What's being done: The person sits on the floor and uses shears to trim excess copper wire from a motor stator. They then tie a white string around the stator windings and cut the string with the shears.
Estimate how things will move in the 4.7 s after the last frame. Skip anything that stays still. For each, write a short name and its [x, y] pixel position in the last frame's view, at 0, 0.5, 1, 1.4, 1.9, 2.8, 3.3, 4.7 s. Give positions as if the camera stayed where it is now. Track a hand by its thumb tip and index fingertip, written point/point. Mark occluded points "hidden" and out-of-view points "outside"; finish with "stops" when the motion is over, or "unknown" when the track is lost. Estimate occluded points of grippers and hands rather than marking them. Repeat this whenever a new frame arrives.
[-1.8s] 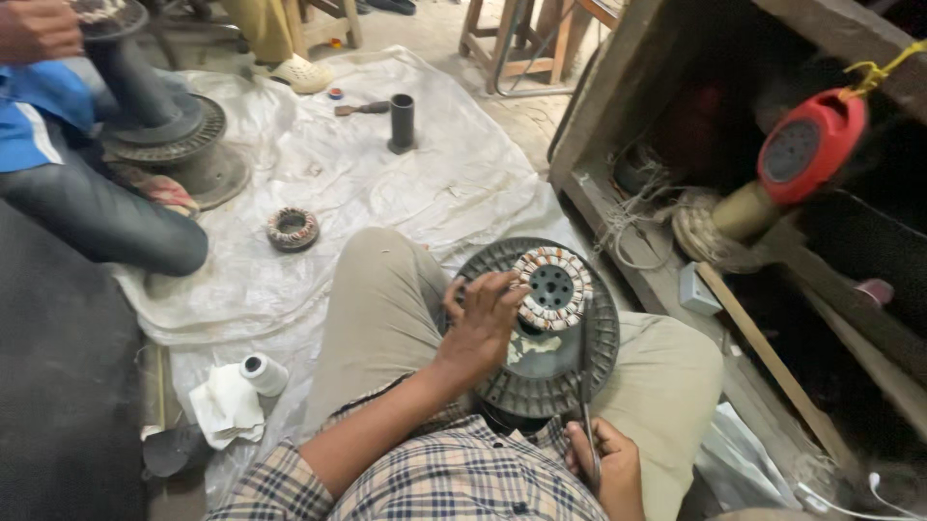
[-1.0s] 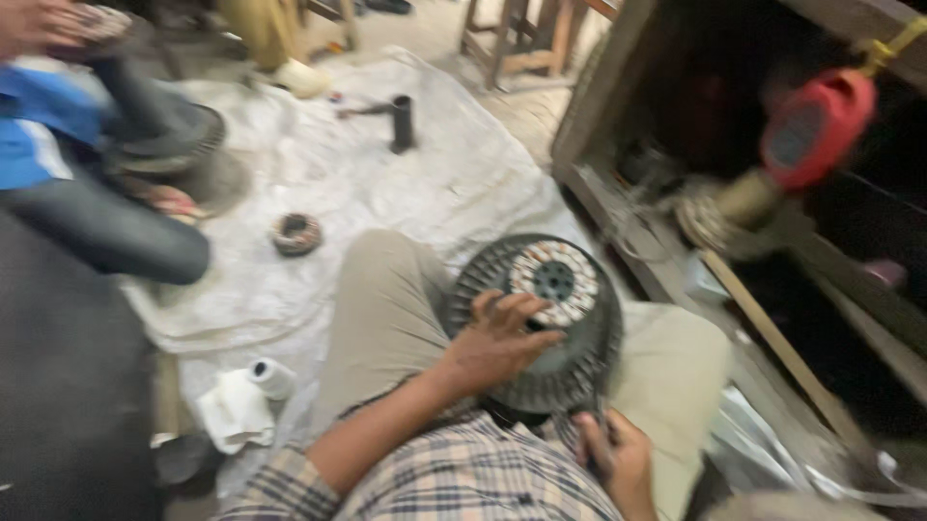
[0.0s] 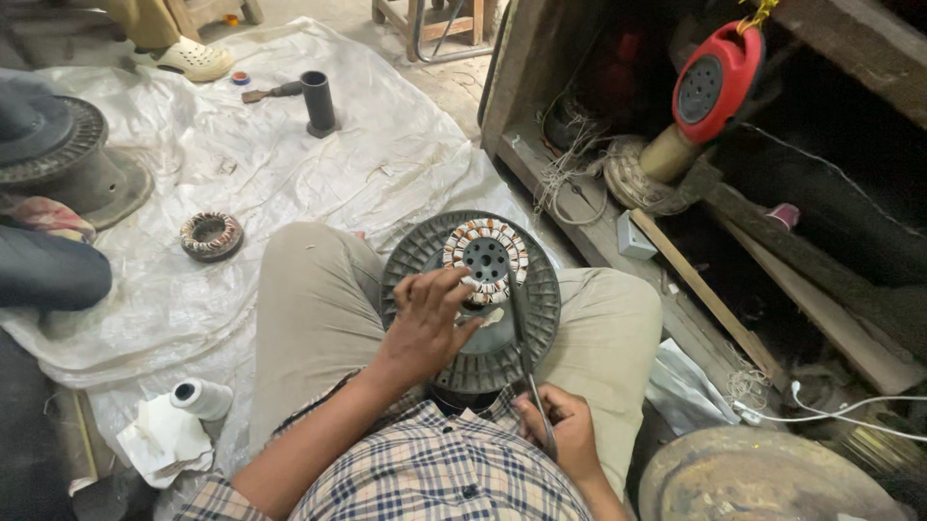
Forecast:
large metal shears: [526, 359] [538, 374] [532, 357] [534, 374] [532, 359] [526, 355] stops
left hand: [479, 324]/[472, 288] [486, 324]/[474, 278] [481, 325]/[480, 293] [475, 329]/[469, 284] [476, 324]/[461, 270] [468, 316]/[443, 260] [483, 325]/[437, 235] [481, 324]/[438, 239]

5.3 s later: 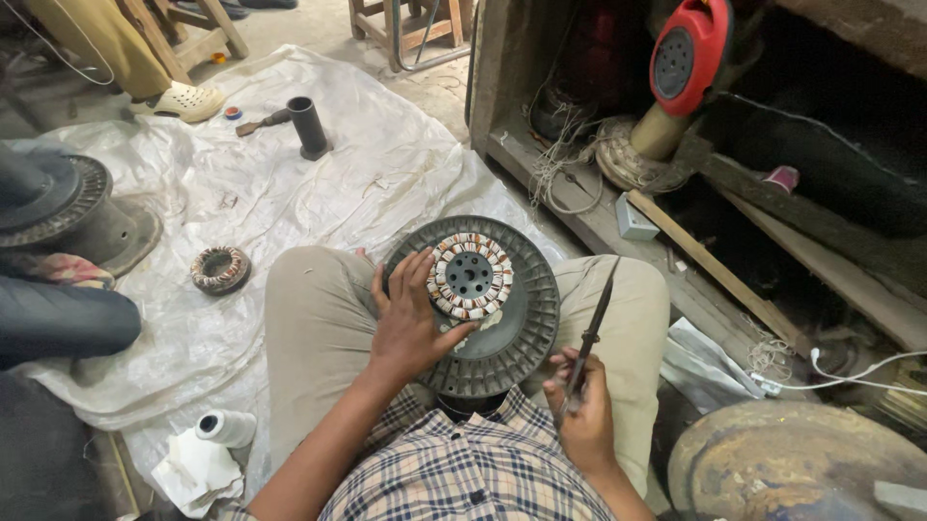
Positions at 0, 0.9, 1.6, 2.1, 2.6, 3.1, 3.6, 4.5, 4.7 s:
large metal shears: [589, 340] [541, 337] [537, 338] [535, 339] [562, 323] [529, 339] [511, 336] [530, 324] [527, 321]
right hand: [544, 381]/[563, 353] [527, 397]/[534, 361] [526, 395]/[533, 367] [528, 396]/[533, 372] [546, 382]/[544, 364] [572, 381]/[539, 390] [547, 366]/[516, 383] [551, 348]/[529, 369] [553, 345]/[530, 369]

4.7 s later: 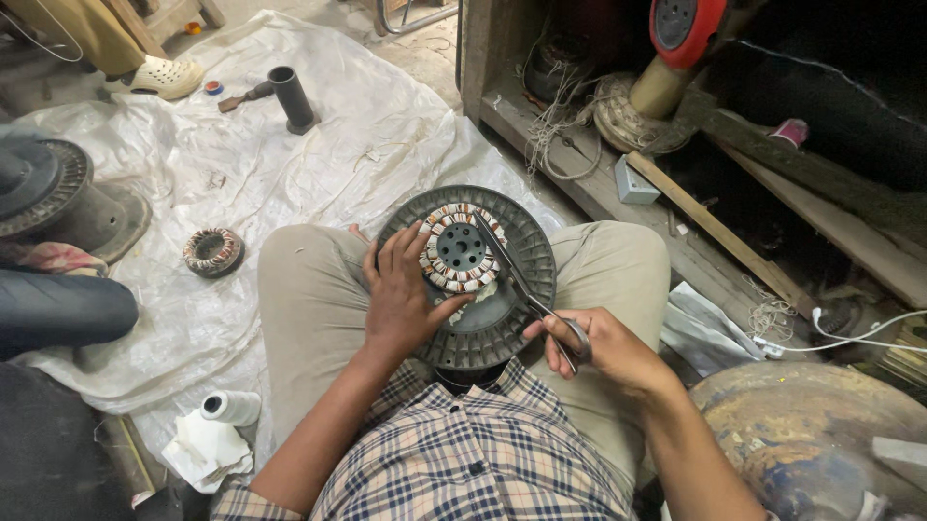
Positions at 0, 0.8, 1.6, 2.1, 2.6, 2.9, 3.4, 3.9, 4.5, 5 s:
large metal shears: [524, 292] [520, 310] [512, 308] [516, 308] [535, 296] [524, 303] [523, 304] [507, 276] [112, 214] [21, 240]
copper-wound motor stator with white insulation: [461, 246] [460, 249] [463, 248] [465, 250] [482, 243] [480, 245] [477, 250] [480, 243] [466, 249] [466, 249]
left hand: [471, 301]/[423, 230] [470, 302]/[421, 231] [470, 302]/[419, 231] [470, 304]/[457, 253] [470, 303]/[456, 256] [470, 304]/[455, 257] [471, 309]/[457, 259] [459, 306]/[457, 269] [103, 199]/[129, 193] outside/[21, 216]
right hand: [551, 315]/[529, 340] [553, 347]/[523, 360] [549, 352]/[515, 360] [543, 348]/[512, 350] [565, 344]/[534, 338] [557, 348]/[529, 346] [552, 350]/[526, 349] [504, 346]/[495, 323] [540, 325]/[530, 318] [533, 319]/[525, 312]

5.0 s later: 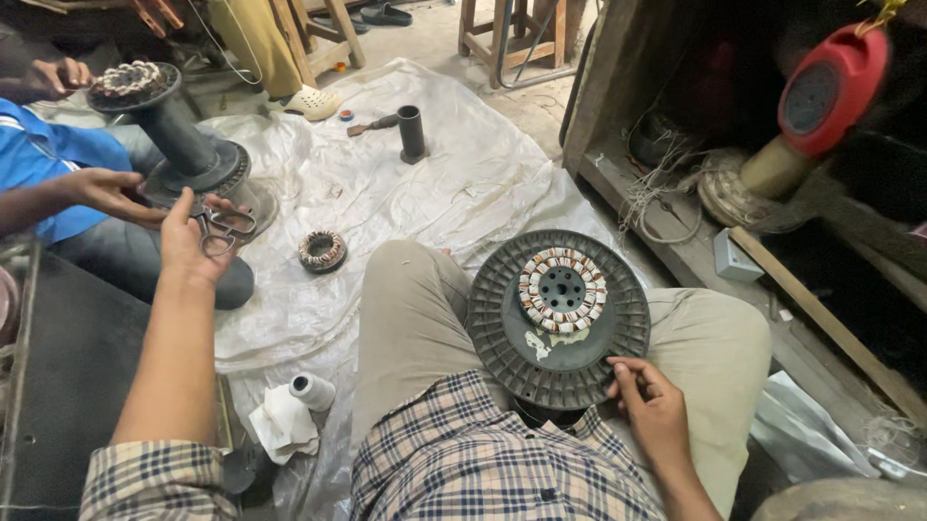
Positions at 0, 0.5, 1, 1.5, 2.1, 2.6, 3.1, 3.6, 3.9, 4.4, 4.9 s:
left hand: [185, 186]/[208, 196] [247, 156]/[275, 176] [466, 219]/[460, 208] [484, 234]/[466, 234] [487, 253]/[485, 234] [483, 258]/[485, 236] [485, 254]/[486, 229] [480, 253]/[488, 229] [481, 240]/[485, 224] [461, 240]/[458, 245] [485, 233]/[483, 229]
right hand: [619, 371]/[610, 362] [624, 361]/[612, 356] [615, 240]/[614, 243] [603, 286]/[618, 296] [581, 272]/[592, 279] [586, 259]/[586, 236] [580, 259]/[585, 241] [587, 250]/[588, 243] [579, 244]/[590, 252] [580, 259]/[590, 268] [566, 255]/[559, 227]

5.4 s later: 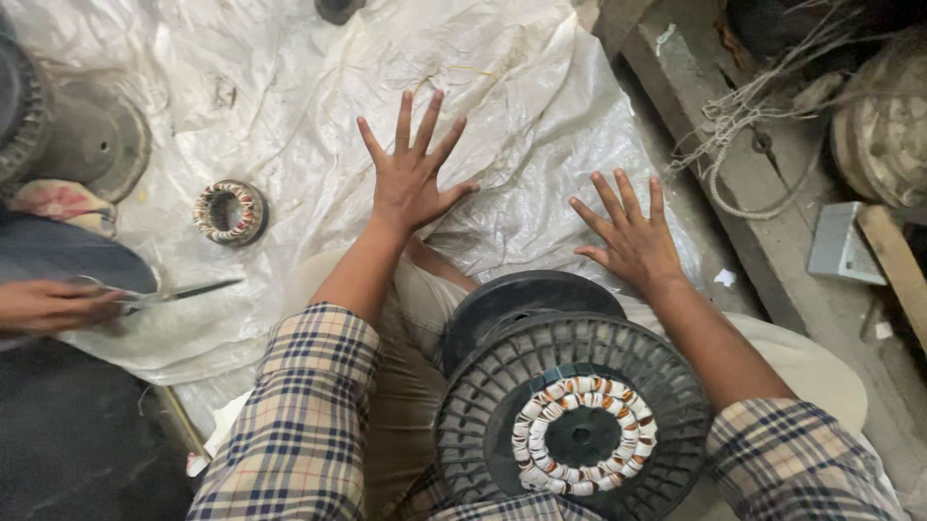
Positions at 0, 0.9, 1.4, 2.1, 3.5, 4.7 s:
large metal shears: [156, 298] [156, 298] [156, 298] [230, 290] [259, 333] [259, 333]
copper-wound motor stator with white insulation: [584, 434] [584, 434] [584, 434] [584, 434] [595, 422] [585, 409]
left hand: [482, 188]/[468, 118] [397, 137]/[371, 172] [246, 184]/[228, 204] [246, 283]/[242, 283] [600, 475]/[648, 415] [220, 339]/[214, 334]
right hand: [578, 254]/[572, 199] [588, 248]/[588, 201] [584, 241]/[597, 208] [594, 237]/[610, 214] [587, 235]/[601, 222] [609, 228]/[619, 219]

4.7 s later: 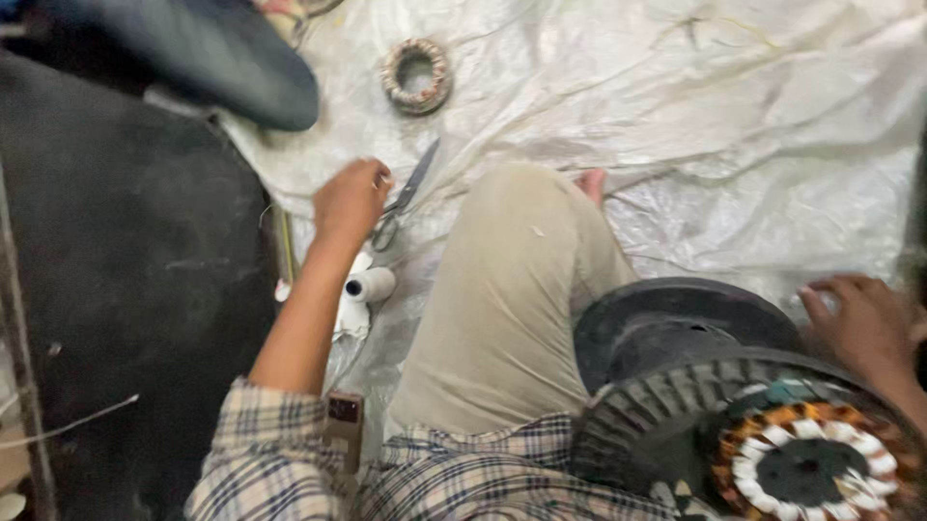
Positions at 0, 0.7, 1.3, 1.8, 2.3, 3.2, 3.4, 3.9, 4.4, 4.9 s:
thin white string: hidden hidden [670, 156] [799, 266] [806, 264] [814, 269] [814, 271] [811, 276] [810, 269] [840, 266]
left hand: [390, 183]/[386, 175] [417, 232]/[413, 225] [659, 127]/[649, 114] [815, 237]/[813, 227] [821, 252]/[824, 243] [803, 263]/[805, 255] [804, 265]/[807, 256] [810, 265]/[814, 258] [805, 262]/[815, 249] [791, 250]/[807, 243]
right hand: [802, 294]/[817, 291] [810, 306]/[822, 307] [851, 289]/[843, 277] [819, 286]/[806, 274] [811, 276]/[796, 269] [821, 285]/[816, 279] [813, 284]/[815, 279] [815, 285]/[814, 283] [836, 279]/[826, 278] [883, 278]/[874, 259]

